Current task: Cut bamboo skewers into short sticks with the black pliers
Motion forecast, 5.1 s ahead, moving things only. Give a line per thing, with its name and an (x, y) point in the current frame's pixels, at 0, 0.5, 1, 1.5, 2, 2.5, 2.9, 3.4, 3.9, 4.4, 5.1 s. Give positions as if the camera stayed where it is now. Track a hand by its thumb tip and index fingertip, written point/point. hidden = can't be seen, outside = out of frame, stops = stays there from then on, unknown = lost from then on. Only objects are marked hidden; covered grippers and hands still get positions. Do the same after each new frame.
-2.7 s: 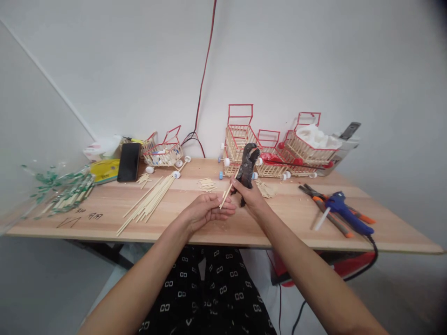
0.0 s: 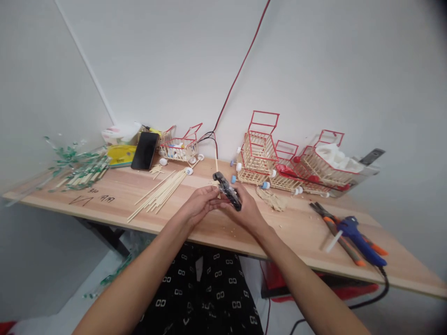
black pliers: (228, 191) (230, 191) (231, 190) (243, 184) (234, 208) (229, 208) (228, 208) (225, 207) (210, 207) (204, 208) (202, 206)
bamboo skewer: (218, 174) (224, 172) (224, 171) (219, 168) (226, 173) (225, 180) (224, 182) (224, 184) (207, 186) (202, 187) (198, 186)
short bamboo stick: hidden hidden hidden (213, 188) (213, 195) (212, 198) (211, 201) (211, 201) (198, 204) (193, 205) (189, 204)
left hand: (223, 191)/(223, 194) (232, 194)/(231, 196) (234, 195)/(232, 196) (219, 193)/(216, 198) (211, 199)/(212, 207) (208, 202)/(210, 207) (209, 205)/(212, 209) (206, 206)/(207, 207) (194, 208)/(194, 206) (188, 210)/(190, 210) (190, 209)/(189, 216)
right hand: (222, 203)/(226, 191) (224, 202)/(228, 192) (226, 202)/(229, 191) (239, 197)/(238, 198) (233, 212)/(237, 226) (227, 211)/(237, 228) (225, 212)/(237, 229) (221, 210)/(238, 232) (209, 212)/(230, 227) (203, 212)/(223, 227) (200, 210)/(223, 224)

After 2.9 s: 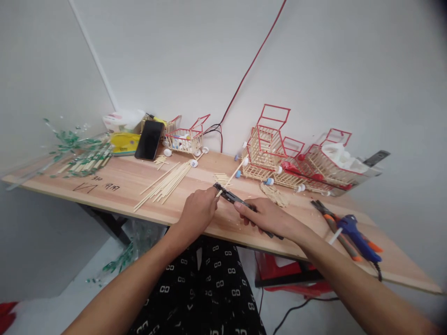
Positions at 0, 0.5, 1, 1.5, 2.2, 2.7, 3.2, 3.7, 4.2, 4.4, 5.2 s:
black pliers: (236, 201) (233, 200) (217, 199) (211, 200) (209, 198) (208, 196) (207, 196) (207, 199) (211, 195) (217, 193) (238, 211)
bamboo skewer: (233, 175) (231, 177) (214, 179) (209, 179) (206, 179) (205, 175) (204, 174) (204, 176) (207, 168) (219, 163) (249, 174)
short bamboo stick: (219, 194) (218, 194) (204, 196) (199, 197) (196, 195) (195, 194) (193, 193) (193, 196) (193, 191) (199, 184) hidden
left hand: (216, 197)/(219, 201) (213, 198)/(213, 199) (201, 200)/(200, 198) (195, 202)/(196, 202) (197, 201)/(196, 207) (198, 199)/(195, 206) (195, 198)/(192, 208) (194, 201)/(191, 213) (194, 194)/(191, 206) (200, 188)/(196, 199) (218, 201)/(217, 212)
right hand: (234, 205)/(244, 222) (230, 202)/(244, 225) (216, 205)/(235, 220) (211, 204)/(230, 220) (208, 202)/(230, 217) (208, 201)/(227, 216) (206, 205)/(226, 216) (206, 207)/(227, 217) (210, 205)/(221, 210) (215, 204)/(222, 203) (238, 236)/(238, 209)

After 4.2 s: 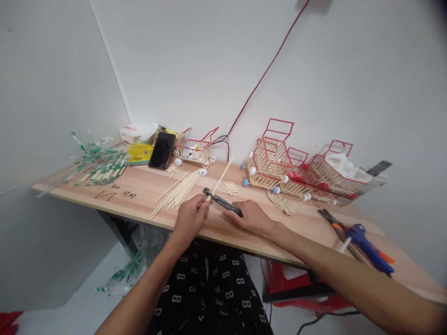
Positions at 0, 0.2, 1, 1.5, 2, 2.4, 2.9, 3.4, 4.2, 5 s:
black pliers: (223, 203) (229, 200) (250, 218) (248, 220) (247, 220) (249, 223) (254, 231) (254, 229) (254, 230) (245, 224)
bamboo skewer: (221, 177) (233, 172) (261, 183) (267, 190) (262, 184) (258, 187) (245, 190) (247, 192) (248, 194) (240, 193)
short bamboo stick: (208, 198) (214, 192) hidden hidden hidden hidden (229, 208) (230, 210) (230, 210) (224, 210)
left hand: (209, 202)/(207, 213) (215, 196)/(212, 207) (233, 208)/(232, 219) (232, 211)/(230, 224) (229, 208)/(231, 215) (221, 203)/(223, 206) (230, 216)/(230, 223) (232, 214)/(233, 223) (230, 214)/(222, 232) (223, 215)/(220, 231)
right hand: (223, 212)/(233, 217) (228, 212)/(233, 210) (252, 242)/(251, 217) (257, 237)/(251, 217) (255, 237)/(251, 220) (252, 242)/(245, 229) (264, 246)/(250, 254) (261, 243)/(264, 263) (261, 241)/(268, 265) (250, 234)/(265, 252)

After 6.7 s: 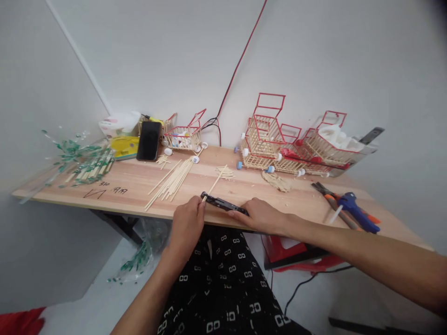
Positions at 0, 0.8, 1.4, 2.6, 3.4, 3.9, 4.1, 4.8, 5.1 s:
black pliers: (223, 205) (217, 204) (217, 204) (279, 162) (372, 184) (258, 148) (234, 151) (240, 153) (238, 154)
bamboo skewer: (215, 182) (211, 185) hidden (311, 212) (300, 198) (251, 156) (237, 167) (239, 172) (236, 172)
short bamboo stick: (204, 199) (201, 200) (199, 198) hidden hidden (233, 179) (227, 180) stops
left hand: (202, 202)/(203, 210) (200, 204)/(198, 208) (196, 202)/(197, 211) (246, 174)/(247, 175) (281, 194)/(281, 197) (240, 177)/(234, 178) (235, 178)/(231, 180) (234, 178)/(235, 184) (233, 179)/(232, 185)
right hand: (226, 212)/(243, 222) (226, 205)/(244, 224) (228, 206)/(244, 225) (293, 172)/(265, 183) (383, 201)/(329, 194) (251, 162)/(246, 171) (227, 167)/(230, 172) (230, 168)/(233, 174) (229, 169)/(231, 177)

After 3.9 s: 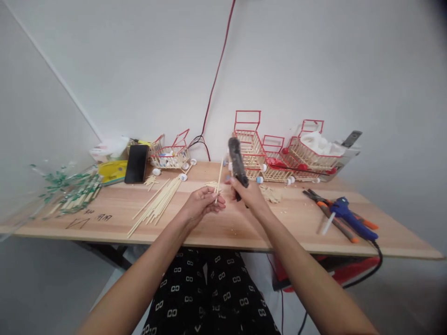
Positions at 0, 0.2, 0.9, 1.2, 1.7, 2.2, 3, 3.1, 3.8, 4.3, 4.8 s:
black pliers: (237, 164) (217, 168) (223, 170) (220, 171) (218, 173) (224, 171) (216, 175) (216, 174) (205, 196) (204, 198) (198, 202)
bamboo skewer: (220, 177) (210, 188) (213, 193) (210, 193) (210, 194) (215, 191) (211, 192) (209, 189) (186, 177) (187, 178) (183, 183)
short bamboo stick: (216, 197) (211, 199) (212, 200) (211, 199) (210, 200) (214, 197) (211, 197) (208, 195) (186, 190) (184, 192) (177, 197)
left hand: (222, 195)/(218, 196) (217, 196)/(215, 198) (217, 196)/(220, 202) (216, 197)/(217, 202) (215, 196)/(219, 204) (218, 202)/(221, 206) (218, 201)/(216, 206) (214, 199)/(212, 206) (192, 197)/(188, 205) (190, 198)/(185, 207) (182, 203)/(176, 214)
right hand: (231, 179)/(230, 187) (211, 185)/(215, 189) (213, 186)/(218, 191) (212, 186)/(217, 194) (212, 191)/(220, 196) (214, 189)/(220, 195) (211, 192)/(218, 197) (211, 192)/(217, 198) (211, 201)/(205, 211) (207, 204)/(206, 215) (198, 207)/(206, 221)

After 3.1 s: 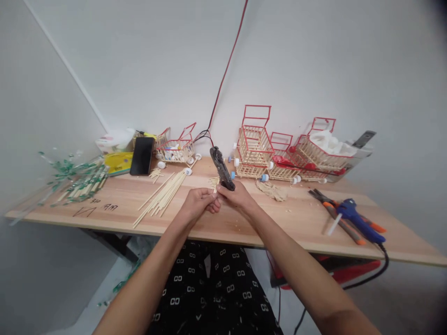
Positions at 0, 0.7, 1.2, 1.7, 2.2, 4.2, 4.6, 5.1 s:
black pliers: (223, 169) (212, 190) (210, 193) (204, 197) (196, 192) (241, 167) (243, 166) (238, 168)
bamboo skewer: (217, 183) (200, 170) (200, 171) (194, 176) (193, 175) (132, 201) (132, 201) (139, 199)
short bamboo stick: (214, 190) (194, 183) (191, 185) (184, 190) hidden hidden hidden hidden
left hand: (220, 194)/(218, 201) (200, 190)/(195, 199) (197, 192)/(192, 200) (189, 197)/(183, 207) (178, 194)/(179, 197) (207, 194)/(208, 198) (214, 178)/(214, 181) (136, 202)/(134, 209)
right hand: (217, 187)/(223, 193) (218, 196)/(211, 206) (214, 199)/(211, 210) (205, 201)/(212, 215) (197, 201)/(213, 214) (243, 172)/(233, 186) (244, 171)/(234, 186) (240, 173)/(231, 188)

